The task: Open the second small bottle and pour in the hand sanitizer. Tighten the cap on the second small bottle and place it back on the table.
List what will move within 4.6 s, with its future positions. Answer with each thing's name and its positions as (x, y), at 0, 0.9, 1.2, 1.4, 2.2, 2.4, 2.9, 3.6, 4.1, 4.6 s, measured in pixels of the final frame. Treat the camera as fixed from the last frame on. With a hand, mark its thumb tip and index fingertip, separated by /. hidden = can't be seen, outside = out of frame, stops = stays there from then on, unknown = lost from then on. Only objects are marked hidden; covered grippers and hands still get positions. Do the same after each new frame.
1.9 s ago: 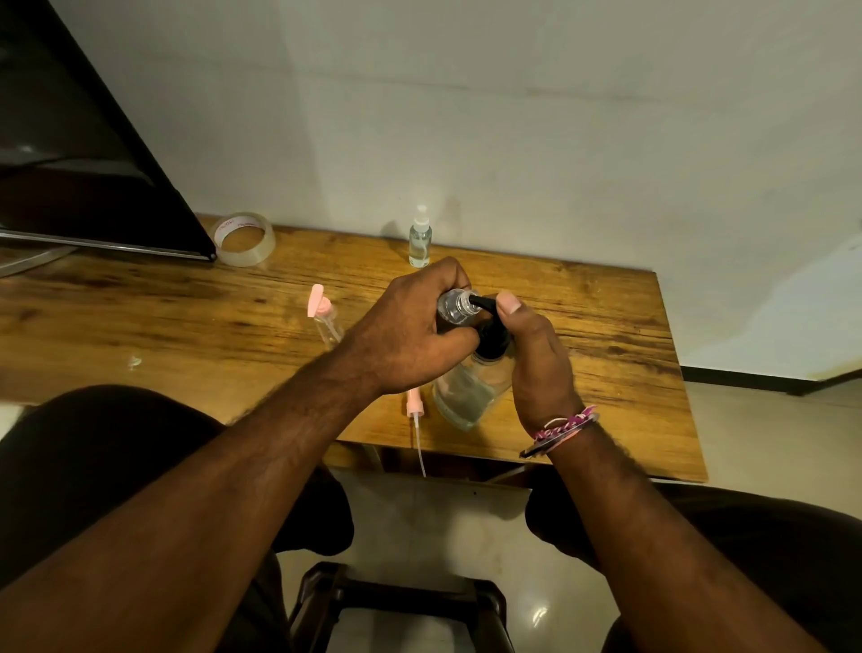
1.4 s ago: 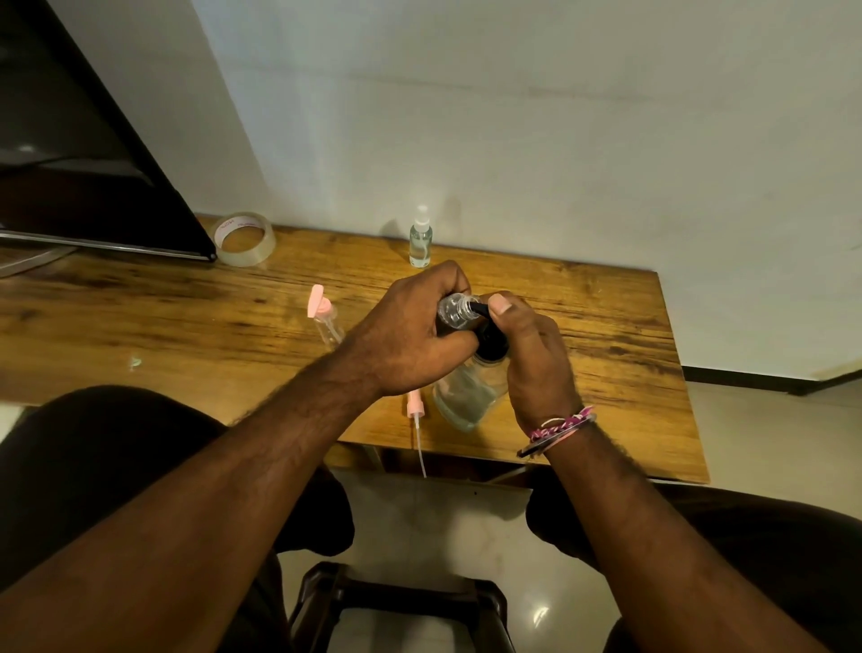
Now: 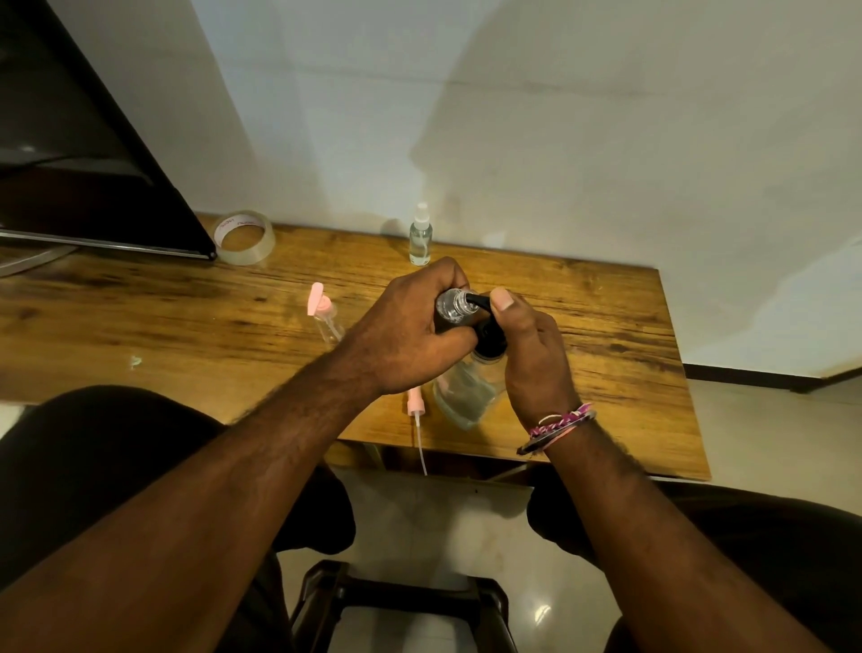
large sanitizer bottle with black pump: (473, 376) (470, 376) (469, 377) (469, 378) (472, 379) (479, 371) (495, 350) (517, 334) stops
small clear spray bottle: (453, 310) (452, 310) (453, 307) (453, 308) (450, 312) (453, 317) (459, 322) (465, 330) (439, 393) (367, 398)
left hand: (471, 328)/(464, 308) (469, 331)/(463, 309) (473, 326)/(463, 306) (472, 324)/(462, 307) (468, 327)/(459, 311) (470, 338)/(461, 316) (470, 341)/(467, 317) (480, 349)/(477, 326) (457, 412)/(450, 396) (385, 409)/(374, 393)
right hand: (503, 288)/(479, 323) (502, 290)/(480, 328) (499, 288)/(476, 323) (500, 288)/(475, 323) (495, 292)/(467, 319) (456, 352)/(466, 299) (463, 356)/(488, 302) (473, 353)/(532, 279) (455, 418)/(512, 394) (394, 411)/(420, 389)

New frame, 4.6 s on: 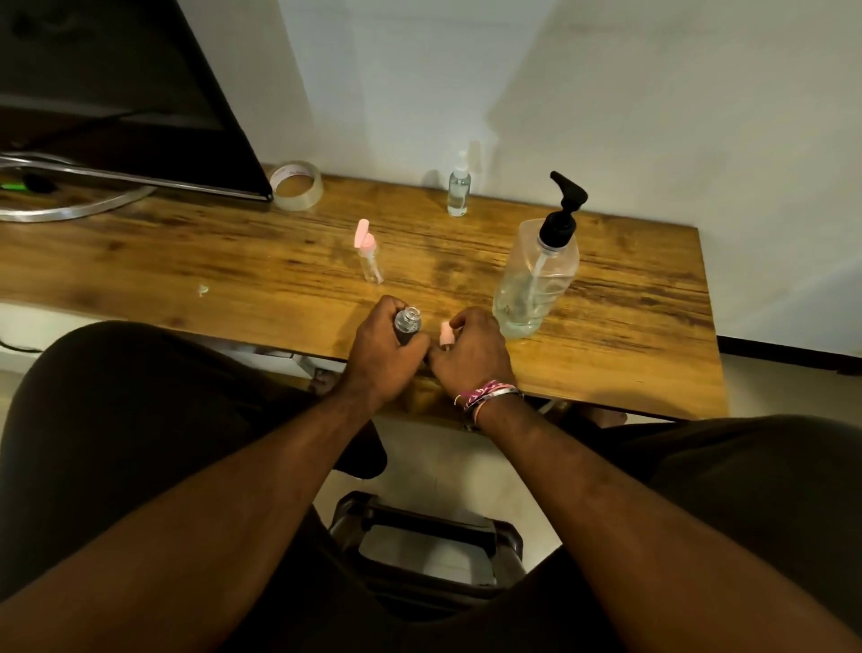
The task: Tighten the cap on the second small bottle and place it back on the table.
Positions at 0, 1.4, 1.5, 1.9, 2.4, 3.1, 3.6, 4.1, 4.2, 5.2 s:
small clear spray bottle: (405, 326) (420, 319) (419, 318) (420, 315) (428, 309) (428, 307) (427, 304) (427, 301) (426, 295) (426, 290)
pink spray cap with tube: (446, 335) (454, 233) (454, 233) (438, 261) (432, 284) (433, 280) (429, 273) (431, 268) stops
left hand: (421, 337)/(412, 322) (440, 325)/(425, 307) (439, 324)/(424, 307) (443, 322)/(427, 306) (451, 312)/(438, 301) (453, 304)/(446, 291) (453, 291)/(444, 287) (457, 289)/(447, 283) (455, 287)/(443, 277) (448, 288)/(441, 277)
right hand: (429, 339)/(453, 323) (446, 246)/(461, 226) (445, 246)/(459, 227) (431, 275)/(444, 256) (434, 300)/(432, 270) (418, 300)/(437, 269) (415, 290)/(437, 265) (412, 279)/(442, 266) (420, 278)/(434, 254) (426, 277)/(431, 265)

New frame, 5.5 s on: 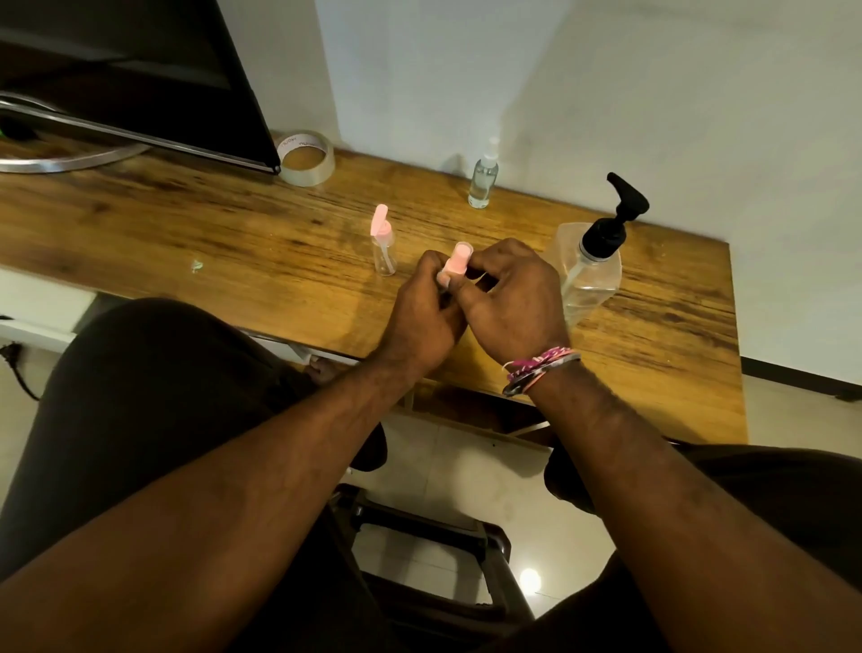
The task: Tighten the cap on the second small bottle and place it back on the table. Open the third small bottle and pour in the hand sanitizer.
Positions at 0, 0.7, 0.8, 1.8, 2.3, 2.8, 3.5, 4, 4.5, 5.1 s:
small clear spray bottle: (444, 288) (452, 301) (448, 301) (450, 302) (454, 304) (445, 292) (425, 290) (425, 214) (433, 169) (429, 174)
pink spray cap with tube: (457, 261) (471, 270) (473, 272) (466, 267) (469, 271) (451, 266) (428, 260) (426, 186) (433, 144) (431, 142)
small clear pump bottle: (384, 256) (384, 256) (384, 256) (384, 256) (384, 256) (384, 256) (384, 256) (385, 205) (394, 186) (395, 209)
pink pump cap with tube: (381, 224) (381, 224) (381, 224) (381, 224) (381, 224) (381, 224) (381, 224) (381, 174) (389, 158) (390, 179)
left hand: (472, 291)/(459, 281) (466, 325)/(477, 304) (462, 331)/(475, 310) (476, 331)/(477, 324) (468, 318)/(476, 313) (466, 314)/(470, 305) (407, 280)/(357, 259) (402, 195)/(385, 180) (409, 182)/(394, 175) (414, 195)/(400, 200)
right hand: (447, 273)/(458, 264) (446, 273)/(475, 274) (440, 272)/(474, 281) (429, 264)/(464, 296) (446, 259)/(471, 295) (428, 290)/(451, 270) (411, 281)/(435, 266) (411, 203)/(427, 207) (420, 162)/(433, 164) (423, 199)/(438, 185)

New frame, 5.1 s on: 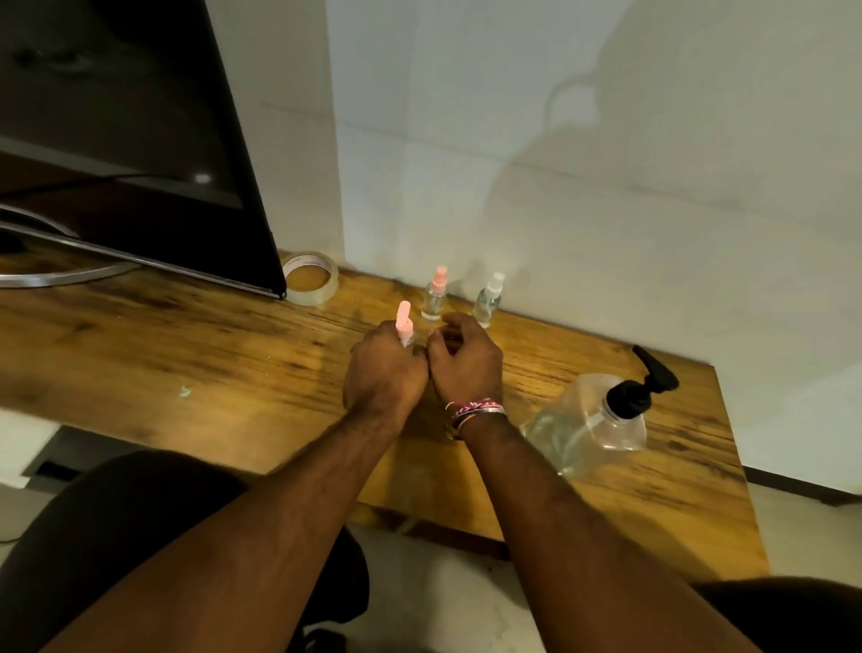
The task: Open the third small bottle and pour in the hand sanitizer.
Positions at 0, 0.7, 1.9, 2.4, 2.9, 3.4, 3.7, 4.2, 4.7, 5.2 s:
small clear pump bottle: (405, 345) (439, 411) (452, 387) (458, 382) (468, 389) (475, 395) (475, 393) (465, 393) (470, 397) (463, 392)
pink pump cap with tube: (404, 320) (457, 389) (483, 363) (492, 362) (492, 361) (515, 374) (510, 373) (502, 367) stops
left hand: (423, 329)/(408, 331) (454, 407)/(448, 421) (475, 382)/(478, 391) (478, 382)/(482, 387) (488, 389)/(489, 393) (500, 391)/(494, 401) (497, 391)/(500, 400) (492, 388)/(497, 392) (491, 388)/(492, 388) (482, 385)/(463, 380)
right hand: (432, 332)/(445, 316) (434, 387)/(449, 391) (441, 360)/(467, 360) (453, 371)/(488, 342) (472, 373)/(480, 351) (475, 374)/(494, 351) (473, 380)/(519, 330) (467, 371)/(509, 341) (463, 375)/(488, 354) (476, 368)/(495, 344)

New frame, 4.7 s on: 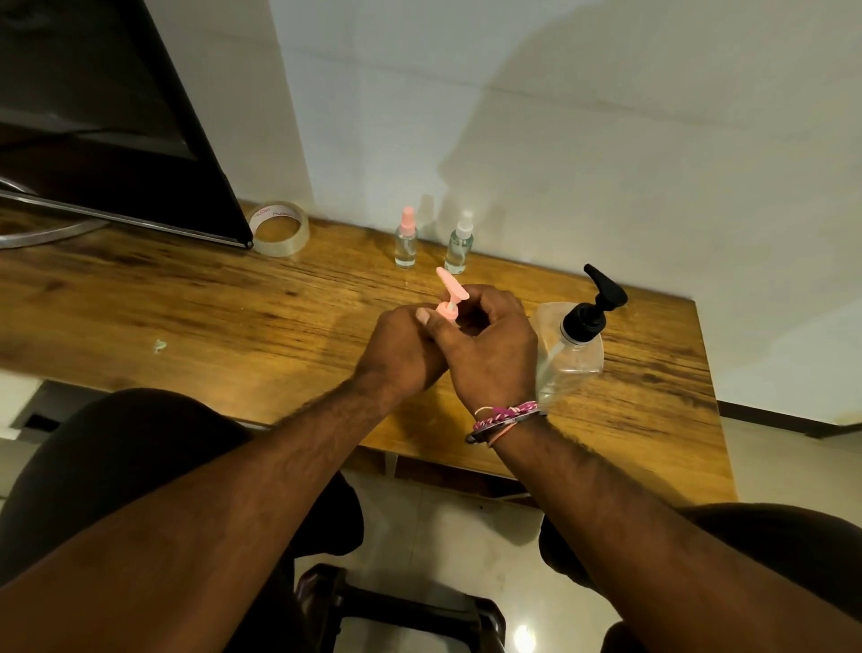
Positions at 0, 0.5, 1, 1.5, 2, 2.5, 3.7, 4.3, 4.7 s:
large sanitizer bottle with black pump: (567, 346) (567, 346) (567, 346) (567, 346) (567, 346) (567, 346) (573, 338) (582, 371) (576, 365)
small clear pump bottle: (431, 331) (426, 327) (403, 318) (389, 310) (412, 322) (420, 325) (500, 344) (560, 317) (564, 309)
pink pump cap with tube: (451, 294) (450, 292) (471, 280) (443, 342) (443, 371) (446, 373) hidden hidden hidden
left hand: (457, 325)/(459, 325) (449, 323)/(432, 320) (430, 321)/(410, 302) (406, 318)/(388, 291) (426, 332)/(412, 303) (431, 336)/(421, 308) (521, 366)/(487, 323) (585, 345)/(548, 303) (576, 330)/(555, 303)
right hand: (423, 309)/(449, 288) (436, 302)/(454, 277) (450, 289)/(469, 263) (424, 359)/(441, 348) (422, 381)/(447, 370) (423, 373)/(452, 369) (531, 348)/(530, 357) (615, 285)/(631, 292) (634, 282)/(582, 292)

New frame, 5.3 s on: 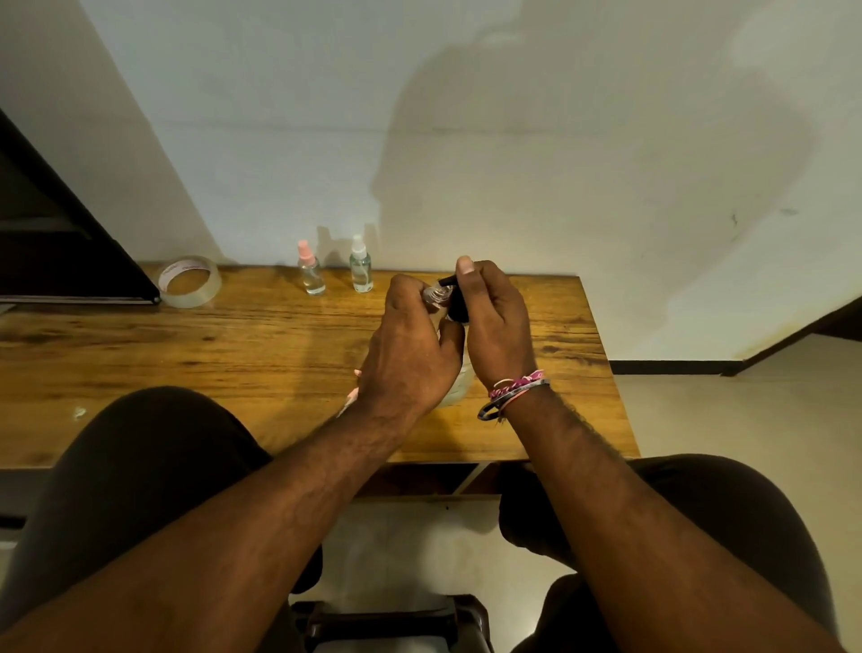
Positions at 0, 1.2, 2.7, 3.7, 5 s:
large sanitizer bottle with black pump: (461, 350) (489, 353) (485, 356) (486, 355) (479, 358)
small clear pump bottle: (435, 300) (476, 291) (476, 290) (473, 290) (468, 290)
left hand: (457, 310)/(430, 292) (480, 309)/(474, 285) (481, 306)/(477, 284) (479, 306)/(475, 280) (470, 307)/(469, 285)
right hand: (464, 259)/(446, 294) (517, 266)/(477, 291) (513, 274)/(478, 294) (510, 263)/(478, 291) (502, 276)/(470, 294)

